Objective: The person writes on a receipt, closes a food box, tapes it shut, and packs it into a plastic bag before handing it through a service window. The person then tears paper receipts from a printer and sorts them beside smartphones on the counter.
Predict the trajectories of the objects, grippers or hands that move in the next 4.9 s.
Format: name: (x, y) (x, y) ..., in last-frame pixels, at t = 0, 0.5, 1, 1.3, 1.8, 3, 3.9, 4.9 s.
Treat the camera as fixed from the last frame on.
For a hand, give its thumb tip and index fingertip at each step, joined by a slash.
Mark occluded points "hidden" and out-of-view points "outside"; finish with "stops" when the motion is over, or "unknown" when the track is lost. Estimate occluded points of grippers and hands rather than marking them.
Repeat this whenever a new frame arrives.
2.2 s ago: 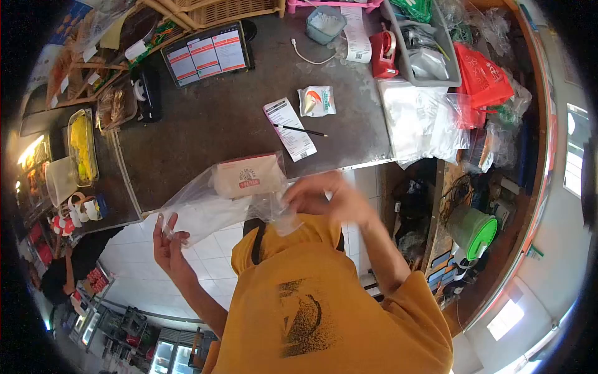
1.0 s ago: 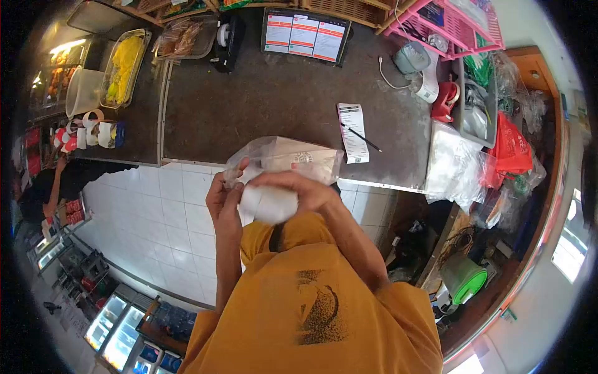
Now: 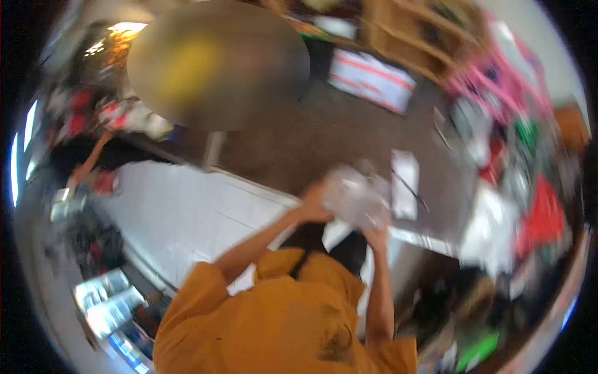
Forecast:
cream and red food box: (361, 199) (360, 195) (331, 245) (299, 224) (305, 265) (348, 177) (353, 178) (343, 178)
clear plastic bag: (356, 196) (357, 191) (314, 223) (268, 216) (274, 251) (333, 168) (338, 167) (331, 164)
small white food packet with orange and green print: hidden hidden hidden (295, 217) (295, 277) hidden hidden hidden
thin clear tie: hidden hidden (472, 123) hidden hidden hidden hidden (356, 146)
left hand: (339, 210)/(344, 194) (359, 208)/(359, 190) (324, 214)/(325, 213) (225, 227)/(241, 242) (223, 241)/(241, 259) (340, 161)/(323, 148) (352, 161)/(327, 139) (349, 156)/(348, 156)
right hand: (360, 221)/(366, 208) (352, 202)/(369, 189) (350, 222)/(334, 211) (316, 239)/(292, 192) (331, 211)/(286, 216) (489, 124)/(490, 123) (485, 107)/(493, 101) (354, 151)/(359, 143)

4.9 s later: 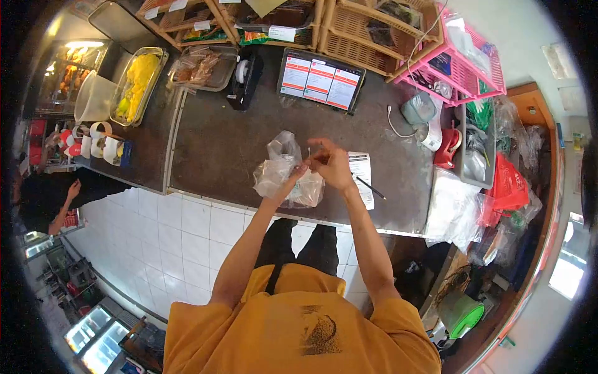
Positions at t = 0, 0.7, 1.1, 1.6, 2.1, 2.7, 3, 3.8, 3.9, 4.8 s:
cream and red food box: (301, 187) (303, 186) (294, 175) (296, 173) (296, 171) (289, 170) (290, 178) (266, 180) stops
clear plastic bag: (287, 175) (285, 172) (279, 183) (276, 182) (277, 182) (275, 181) (272, 182) (251, 187) stops
small white food packet with orange and green print: hidden hidden (287, 170) (289, 167) (288, 172) (287, 173) (279, 173) (261, 174) stops
strip of clear tape: hidden hidden hidden hidden hidden hidden hidden (436, 181) (442, 174) (400, 169)
thin clear tie: (309, 154) (327, 189) (294, 186) (298, 179) (296, 176) (292, 174) hidden hidden hidden hidden
left hand: (303, 165)/(302, 165) (300, 169)/(307, 161) (289, 187)/(276, 173) (286, 179)/(290, 173) (287, 179)/(283, 169) (285, 179)/(281, 170) (289, 185)/(280, 173) (433, 178)/(432, 184) (441, 171)/(443, 179) (373, 155)/(370, 153)
right hand: (308, 160)/(312, 151) (339, 194)/(335, 191) (288, 190)/(292, 186) (301, 179)/(303, 176) (302, 174)/(305, 170) (297, 171)/(300, 166) (292, 161)/(297, 152) (450, 152)/(448, 160) (453, 150)/(448, 157) (425, 179)/(425, 176)

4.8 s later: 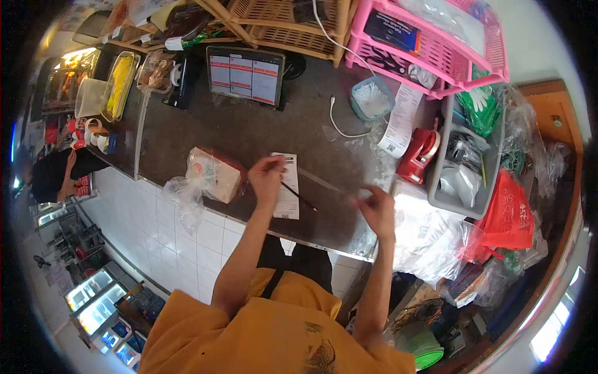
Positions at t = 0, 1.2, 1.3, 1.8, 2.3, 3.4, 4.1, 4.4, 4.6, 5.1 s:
cream and red food box: (217, 175) (217, 175) (217, 175) (217, 175) (217, 175) (211, 174) (299, 218) (426, 304) (500, 352) (532, 323)
clear plastic bag: (202, 184) (202, 184) (202, 184) (202, 184) (202, 184) (197, 177) (280, 220) (418, 310) (499, 354) (537, 321)
paper receipt with pink edge: (286, 186) (286, 186) (288, 185) (279, 162) (240, 164) (198, 175) (302, 216) (431, 298) (506, 342) (538, 315)
strip of clear tape: (320, 180) (287, 163) (286, 165) (281, 161) (234, 175) (200, 176) hidden hidden hidden hidden
left hand: (284, 161)/(282, 158) (266, 171)/(263, 163) (273, 173)/(269, 163) (262, 157)/(262, 159) (210, 159)/(216, 151) (186, 161)/(182, 148) (267, 190)/(278, 182) (436, 294)/(442, 271) (487, 357)/(500, 329) (483, 317)/(486, 298)
right hand: (356, 198)/(361, 193) (308, 161)/(321, 162) (301, 164)/(313, 162) (294, 169)/(310, 170) (244, 200)/(255, 198) (222, 197)/(236, 198) (314, 259)/(322, 242) (425, 322)/(432, 305) (487, 371)/(490, 362) (524, 334)/(523, 334)

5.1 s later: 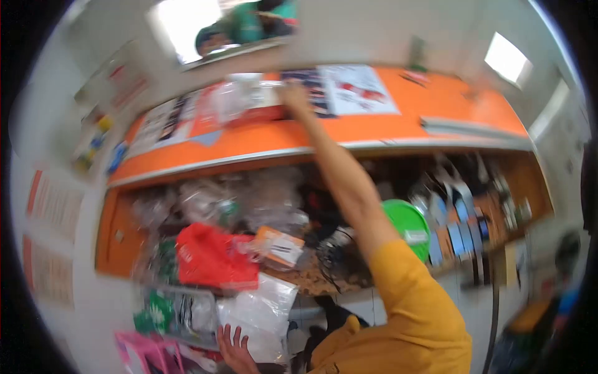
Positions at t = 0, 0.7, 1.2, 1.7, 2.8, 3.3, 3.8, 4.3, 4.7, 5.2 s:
cream and red food box: (254, 98) (345, 111) hidden hidden hidden hidden hidden hidden hidden hidden
clear plastic bag: (243, 99) (343, 103) hidden hidden hidden hidden hidden hidden hidden hidden
long strip of printed receipts: hidden hidden (487, 173) (496, 180) (483, 306) (462, 344) (472, 365) (472, 333) (472, 337) (469, 338)
left hand: (219, 342)/(219, 326) (332, 317)/(350, 305) (491, 245)/(485, 249) (488, 243)/(482, 241) outside unknown
right hand: (274, 93)/(280, 89) (491, 220)/(491, 215) (482, 159)/(480, 154) (489, 201)/(490, 202) (514, 262)/(503, 258) (491, 237)/(486, 233) (487, 315)/(483, 312) (485, 281)/(479, 281) (477, 320)/(472, 317) (464, 323)/(467, 321)

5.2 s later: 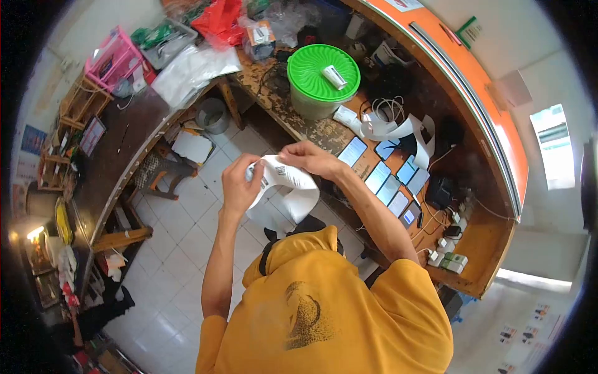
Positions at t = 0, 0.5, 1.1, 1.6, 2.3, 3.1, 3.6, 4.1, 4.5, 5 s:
long strip of printed receipts: (266, 187) (237, 148) (281, 106) (324, 48) (303, 48) (299, 74) (284, 78) (257, 88) (269, 93) (312, 88)
curled paper receipt with pink edge: (335, 78) (335, 78) (346, 65) (347, 47) (326, 28) (328, 43) (319, 37) (312, 45) (378, 80) (386, 76)
white paper receipt with QR code: (299, 187) (323, 157) (360, 101) stops
left hand: (262, 164)/(260, 163) (246, 142)/(239, 127) (286, 95)/(280, 87) (335, 43)/(332, 40) (315, 38)/(308, 27) (300, 35)/(312, 45) (282, 43)/(291, 47) (249, 57)/(256, 57) (267, 73)/(267, 72) (314, 82)/(310, 74)
right hand: (282, 158)/(288, 169) (324, 131)/(325, 135) (350, 62)/(349, 58) (354, 44)/(352, 41) (331, 41)/(332, 33) (336, 49)/(343, 30) (342, 45)/(346, 32) (326, 70)/(328, 64) (390, 98)/(391, 94) (324, 80)/(322, 69)

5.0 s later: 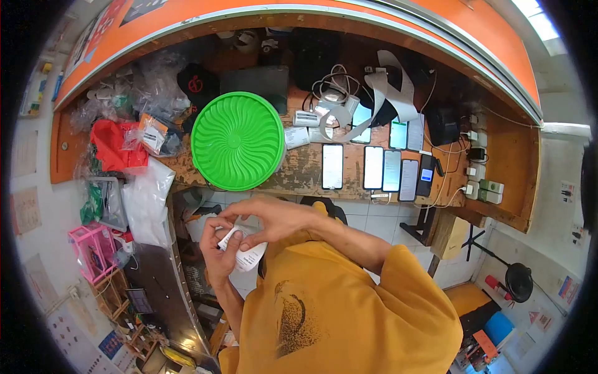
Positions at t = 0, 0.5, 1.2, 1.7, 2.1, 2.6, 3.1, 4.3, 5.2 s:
long strip of printed receipts: (243, 250) (218, 248) (220, 209) (225, 208) (223, 233) (237, 224) (232, 246) (234, 239) (198, 229)
white paper receipt with QR code: hidden (244, 222) (224, 145) (229, 139) stops
white paper receipt with QR code: hidden hidden hidden hidden hidden hidden (255, 239) (289, 191) (233, 215)
left hand: (236, 231)/(225, 225) (224, 224)/(215, 219) (211, 180)/(207, 174) (215, 180)/(210, 172) (217, 224)/(206, 212) (223, 228)/(223, 225) (228, 230)/(227, 229) (221, 223)/(203, 205) (209, 231)/(209, 226)
right hand: (243, 242)/(228, 219) (246, 199)/(244, 192) (223, 129)/(220, 114) (249, 139)/(243, 131) (220, 223)/(211, 199) (272, 153)/(267, 136) (238, 228)/(235, 220) (270, 173)/(277, 171) (231, 165)/(221, 154)

